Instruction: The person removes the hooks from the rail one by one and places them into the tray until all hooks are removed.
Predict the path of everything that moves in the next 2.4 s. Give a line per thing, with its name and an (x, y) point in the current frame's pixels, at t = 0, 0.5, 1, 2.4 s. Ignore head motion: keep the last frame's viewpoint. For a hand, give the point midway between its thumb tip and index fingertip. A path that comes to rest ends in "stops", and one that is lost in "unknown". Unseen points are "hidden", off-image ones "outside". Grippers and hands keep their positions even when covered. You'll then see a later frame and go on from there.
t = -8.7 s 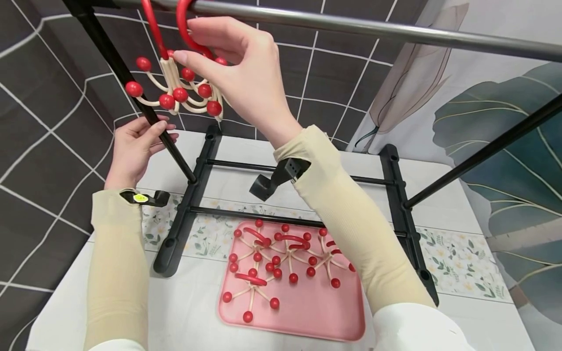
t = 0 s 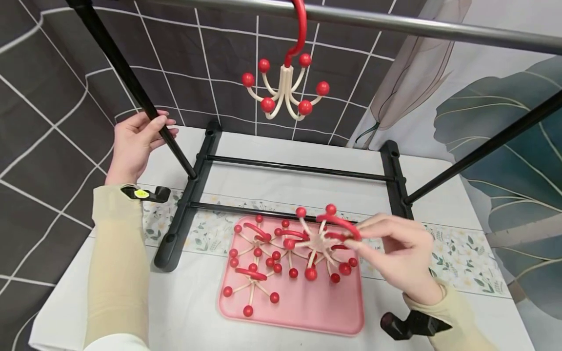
red and cream multi-prong hook: (320, 241) (304, 280) (299, 287) (292, 294)
right hand: (357, 243) (326, 277) (316, 283) unknown

